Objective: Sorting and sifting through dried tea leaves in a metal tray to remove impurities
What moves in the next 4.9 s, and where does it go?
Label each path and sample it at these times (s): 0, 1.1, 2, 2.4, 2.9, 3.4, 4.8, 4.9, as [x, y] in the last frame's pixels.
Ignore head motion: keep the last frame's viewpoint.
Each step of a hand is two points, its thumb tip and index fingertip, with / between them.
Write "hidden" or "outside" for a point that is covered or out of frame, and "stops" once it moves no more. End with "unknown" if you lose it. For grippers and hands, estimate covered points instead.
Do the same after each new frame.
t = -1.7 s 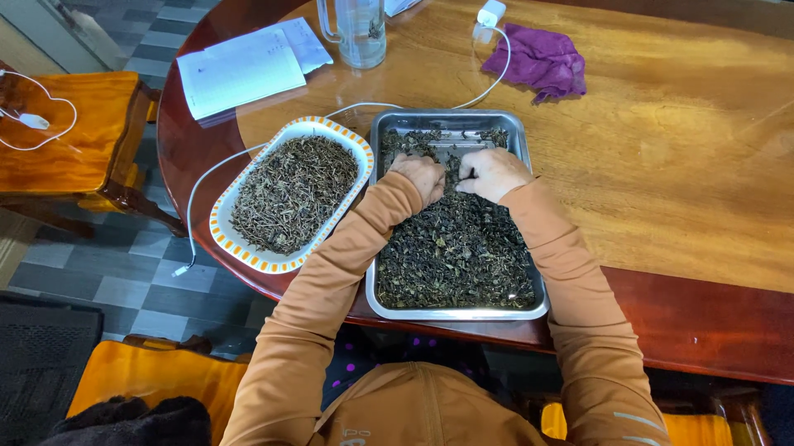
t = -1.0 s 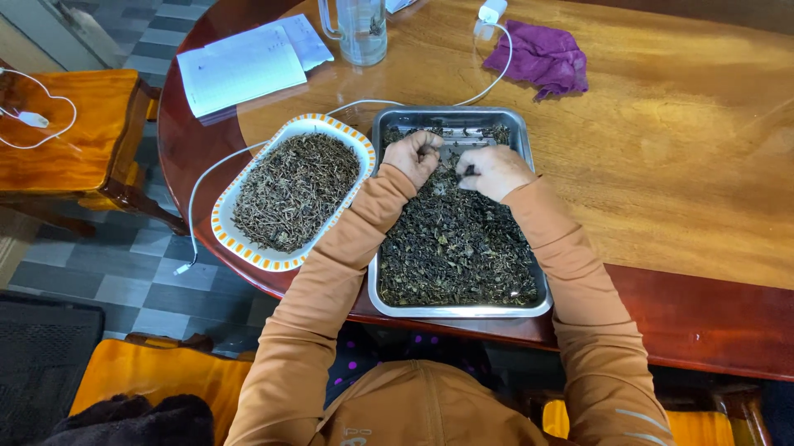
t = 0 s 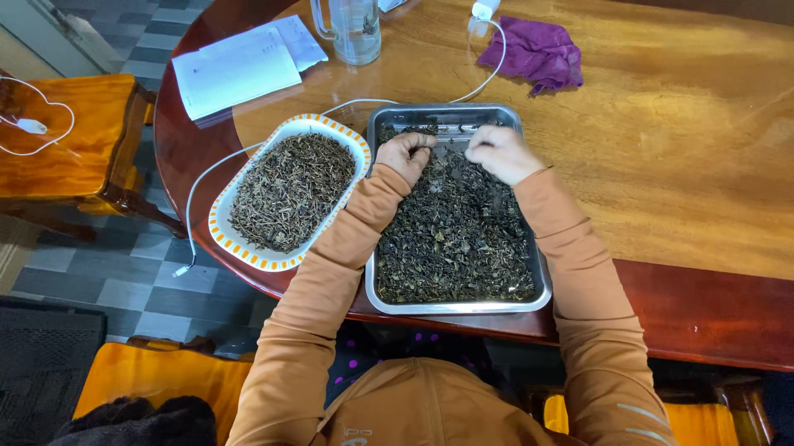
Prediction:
left hand: [428, 148]/[437, 140] [431, 151]/[438, 142] [411, 135]/[419, 127] [411, 134]/[419, 127] [414, 136]/[422, 128] [416, 135]/[422, 127] [430, 143]/[433, 133] [429, 143]/[432, 133]
right hand: [468, 155]/[468, 151] [466, 178]/[466, 171] [490, 140]/[483, 135] [483, 149]/[477, 150] [476, 171]/[476, 167] [464, 160]/[468, 153] [463, 172]/[465, 167] [467, 159]/[470, 156]

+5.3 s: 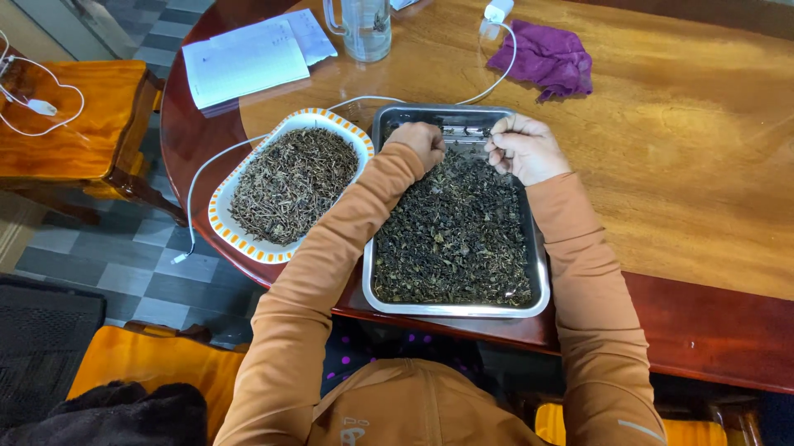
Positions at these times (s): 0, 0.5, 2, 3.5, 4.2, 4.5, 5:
left hand: [442, 155]/[441, 151] [441, 163]/[436, 164] [420, 127]/[430, 126] [417, 118]/[420, 111] [456, 224]/[458, 200] [439, 195]/[443, 189] [437, 172]/[440, 166]
right hand: [492, 139]/[493, 130] [488, 153]/[481, 149] [468, 174]/[467, 168] [429, 161]/[428, 158] [489, 169]/[491, 164] [480, 186]/[479, 187] [454, 196]/[456, 192]

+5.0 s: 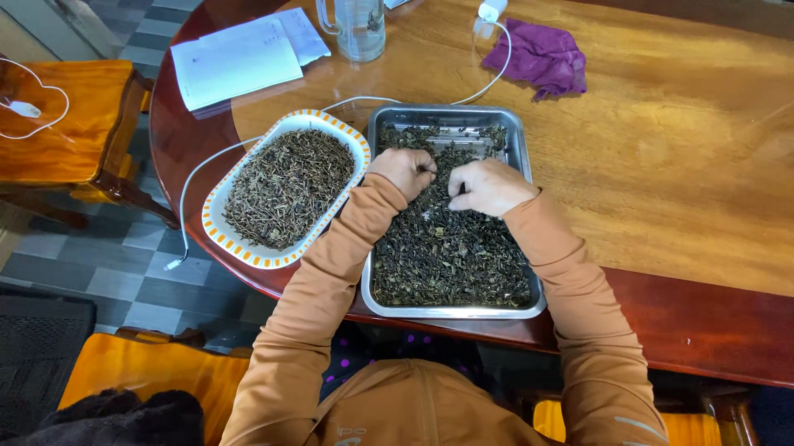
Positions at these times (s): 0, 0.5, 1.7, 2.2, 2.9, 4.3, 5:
left hand: [433, 174]/[436, 169] [406, 177]/[404, 174] [428, 168]/[426, 166] [416, 135]/[417, 135] [429, 164]/[437, 155] [428, 178]/[431, 174] [428, 179]/[431, 176]
right hand: [450, 200]/[452, 195] [459, 177]/[461, 178] [441, 208]/[429, 207] [413, 207]/[414, 203] [488, 156]/[486, 147] [489, 159]/[487, 155] [482, 156]/[482, 153]

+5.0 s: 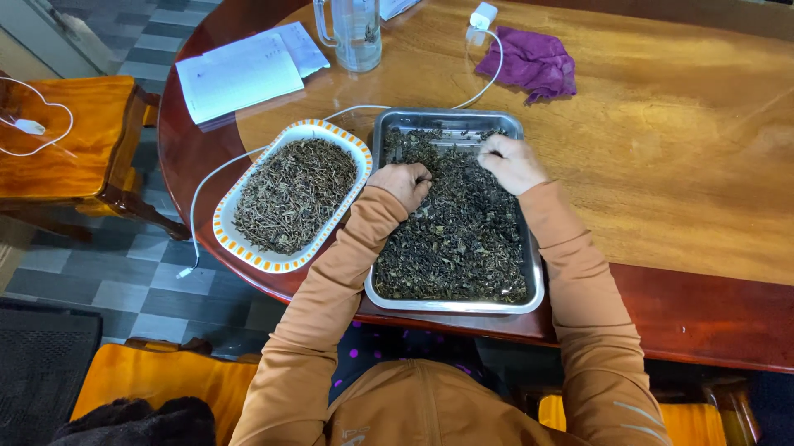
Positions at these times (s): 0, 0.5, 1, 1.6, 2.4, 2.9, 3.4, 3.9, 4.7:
left hand: [427, 183]/[429, 179] [427, 179]/[429, 176] [443, 199]/[450, 187] [423, 170]/[426, 166] [435, 183]/[433, 179] [435, 183]/[428, 184] [430, 173]/[430, 170] [430, 171]/[432, 165] [426, 164]/[429, 159]
right hand: [478, 159]/[478, 156] [488, 184]/[496, 183] [454, 202]/[461, 192] [485, 165]/[485, 154] [473, 173]/[473, 169] [472, 161]/[475, 163] [465, 173]/[462, 167] [454, 188]/[454, 184] [457, 195]/[453, 184]

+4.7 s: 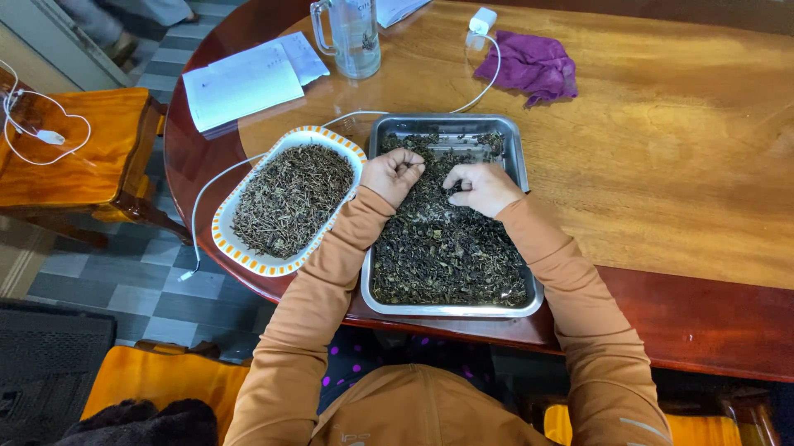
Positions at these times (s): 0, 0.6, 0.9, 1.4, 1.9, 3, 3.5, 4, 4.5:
metal tray of dried tea leaves: [449, 214] [449, 214] [449, 214] [451, 217] [453, 224] [448, 237] stops
left hand: [420, 168]/[423, 162] [422, 171]/[424, 164] [425, 178]/[427, 171] [400, 200]/[401, 193] [380, 252]/[371, 230] [420, 196]/[420, 195] [421, 181]/[425, 176] [420, 198]/[422, 191] [415, 184]/[419, 179]
right hand: [451, 198]/[448, 187] [473, 166]/[474, 158] [475, 169]/[470, 166] [503, 174]/[511, 162] [510, 186]/[525, 176] [438, 184]/[439, 179] [442, 195]/[442, 187] [455, 179]/[457, 185] [445, 188]/[445, 182]

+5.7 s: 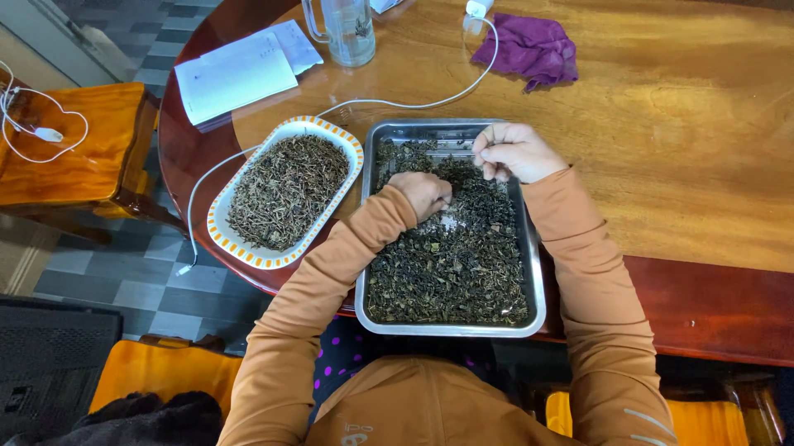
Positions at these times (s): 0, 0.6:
left hand: [446, 203]/[447, 202] [413, 152]/[415, 155]
right hand: [484, 155]/[475, 149] [455, 168]/[451, 169]

